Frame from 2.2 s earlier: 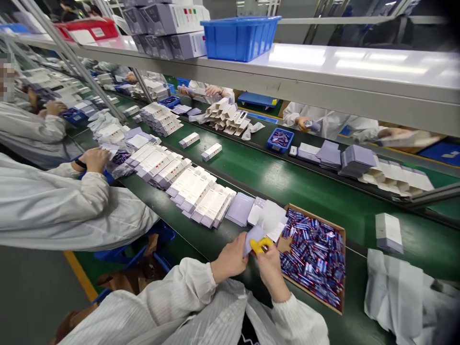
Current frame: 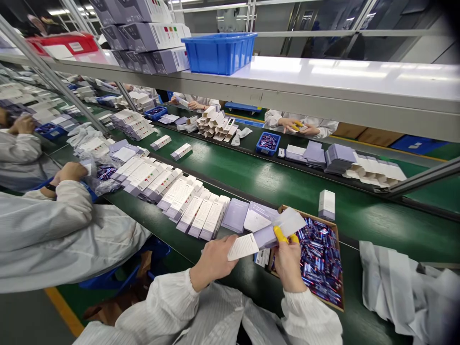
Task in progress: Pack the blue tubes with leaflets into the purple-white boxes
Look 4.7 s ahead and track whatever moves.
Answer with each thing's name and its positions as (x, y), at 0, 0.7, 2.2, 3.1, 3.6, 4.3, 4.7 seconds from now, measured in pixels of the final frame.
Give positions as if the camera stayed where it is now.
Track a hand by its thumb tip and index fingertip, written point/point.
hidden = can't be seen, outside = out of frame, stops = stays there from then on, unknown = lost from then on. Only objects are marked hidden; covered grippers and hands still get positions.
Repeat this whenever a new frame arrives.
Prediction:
white pouch with purple leaflet bundle: (277, 230) (260, 233) (252, 249) hidden hidden hidden hidden
purple-white box: (237, 250) (238, 266) (238, 278) (241, 262) (247, 219) (273, 178) (273, 178)
left hand: (236, 256)/(239, 240) (251, 266)/(251, 244) (254, 270)/(247, 255) (257, 264)/(248, 236) (238, 212)/(233, 203) (240, 214)/(232, 208) (231, 212)/(229, 208)
right hand: (273, 231)/(281, 228) (256, 246)/(257, 241) (249, 250)/(248, 244) (245, 252)/(242, 239) (251, 234)/(254, 219) (260, 226)/(261, 222) (265, 235)/(259, 235)

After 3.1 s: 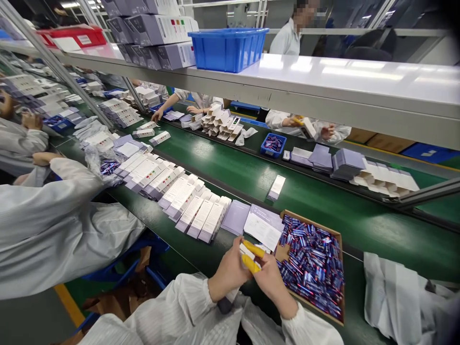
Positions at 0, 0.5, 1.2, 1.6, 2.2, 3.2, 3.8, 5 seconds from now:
purple-white box: (240, 270) (248, 223) (278, 182) stops
purple leaflet: (236, 216) (236, 216) (240, 214) (238, 214) (238, 232) (233, 243) (231, 230) (245, 259)
white printed leaflet: (263, 228) (263, 228) (259, 225) (260, 225) (245, 250) (240, 260) (238, 248) (250, 273)
small blue-white card: hidden hidden (260, 257) (260, 257) hidden (245, 245) (229, 236) (248, 252)
blue tubes: hidden hidden hidden hidden hidden hidden (286, 255) (250, 248)
left hand: (256, 270)/(248, 241) (239, 215)/(234, 205) (241, 216)/(233, 210) (232, 214)/(230, 210) (233, 230)/(236, 230) (238, 243)/(241, 240) (231, 233)/(233, 232) (253, 250)/(255, 252)
right hand: (244, 258)/(242, 243) (251, 239)/(256, 223) (261, 230)/(262, 226) (265, 240)/(259, 239) (239, 262)/(232, 252) (250, 261)/(242, 256) (284, 254)/(286, 252) (259, 255)/(254, 251)

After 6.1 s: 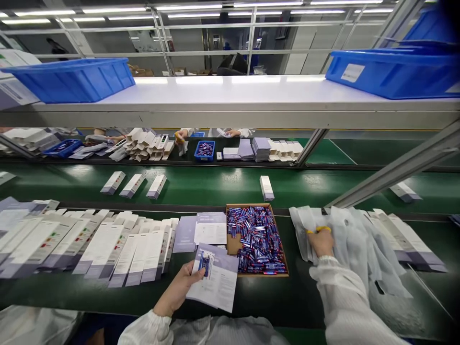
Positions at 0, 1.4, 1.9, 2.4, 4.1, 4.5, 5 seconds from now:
purple-white box: hidden hidden hidden hidden hidden (115, 258) (126, 240)
purple leaflet: (214, 261) (188, 296) (197, 307) (200, 308) (193, 259) (205, 256) (197, 250)
white printed leaflet: (215, 283) (191, 306) (202, 315) (203, 317) hidden hidden hidden
blue tubes: (205, 264) (189, 267) (191, 268) hidden hidden hidden hidden
white pouch: (318, 230) hidden (198, 285) (196, 280) (199, 241) (223, 227) (215, 221)
left hand: (207, 268)/(212, 268) (191, 272)/(194, 287) (196, 275)/(206, 285) (195, 288)/(209, 277) unknown

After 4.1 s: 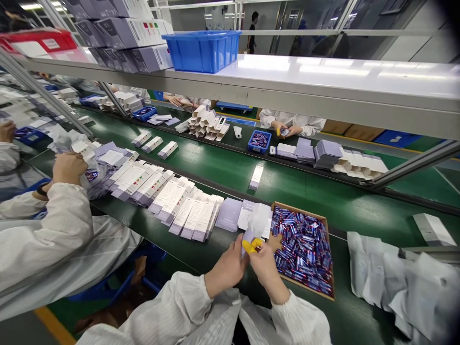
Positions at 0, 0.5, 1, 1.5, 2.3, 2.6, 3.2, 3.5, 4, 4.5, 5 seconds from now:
purple-white box: hidden (182, 212) (190, 201) (217, 238) (237, 252) (229, 272) (224, 280) (224, 281) (225, 278) (229, 269) (227, 262)
purple leaflet: (249, 240) (257, 241) (254, 233) (250, 219) hidden hidden hidden hidden hidden hidden hidden
white pouch: (257, 226) (282, 222) (280, 214) (283, 201) (260, 230) (241, 242) (233, 253) (236, 255) hidden hidden hidden
right hand: (244, 243)/(248, 247) (266, 238)/(273, 237) (264, 233)/(271, 226) (256, 216)/(262, 222) (255, 236)/(254, 236) (238, 253)/(235, 247) (242, 246)/(239, 249) (242, 245)/(239, 239) (235, 254)/(230, 245) (234, 252)/(231, 239) (236, 247)/(236, 237)

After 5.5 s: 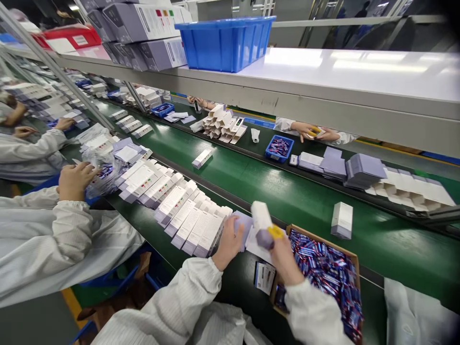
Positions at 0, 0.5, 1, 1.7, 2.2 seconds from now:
purple-white box: (262, 225) (288, 198) stops
left hand: (241, 226)/(240, 220) (245, 251)/(241, 238) (245, 259)/(239, 238) (235, 237)/(246, 217) (245, 236)/(246, 221)
right hand: (268, 229)/(270, 224) (268, 242)/(269, 234) (269, 261)/(262, 260) (232, 273)/(239, 268) (237, 262)/(240, 263)

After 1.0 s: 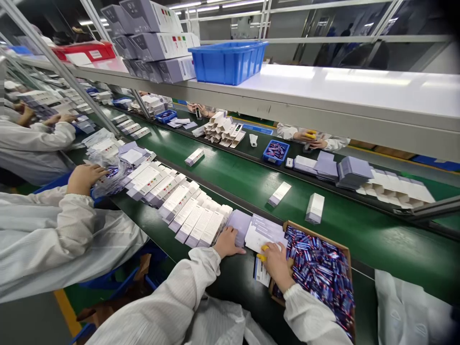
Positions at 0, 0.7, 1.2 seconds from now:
left hand: (245, 252)/(240, 233) (236, 232)/(246, 215) (245, 230)/(246, 217)
right hand: (268, 253)/(261, 253) (233, 265)/(240, 262) (238, 256)/(240, 257)

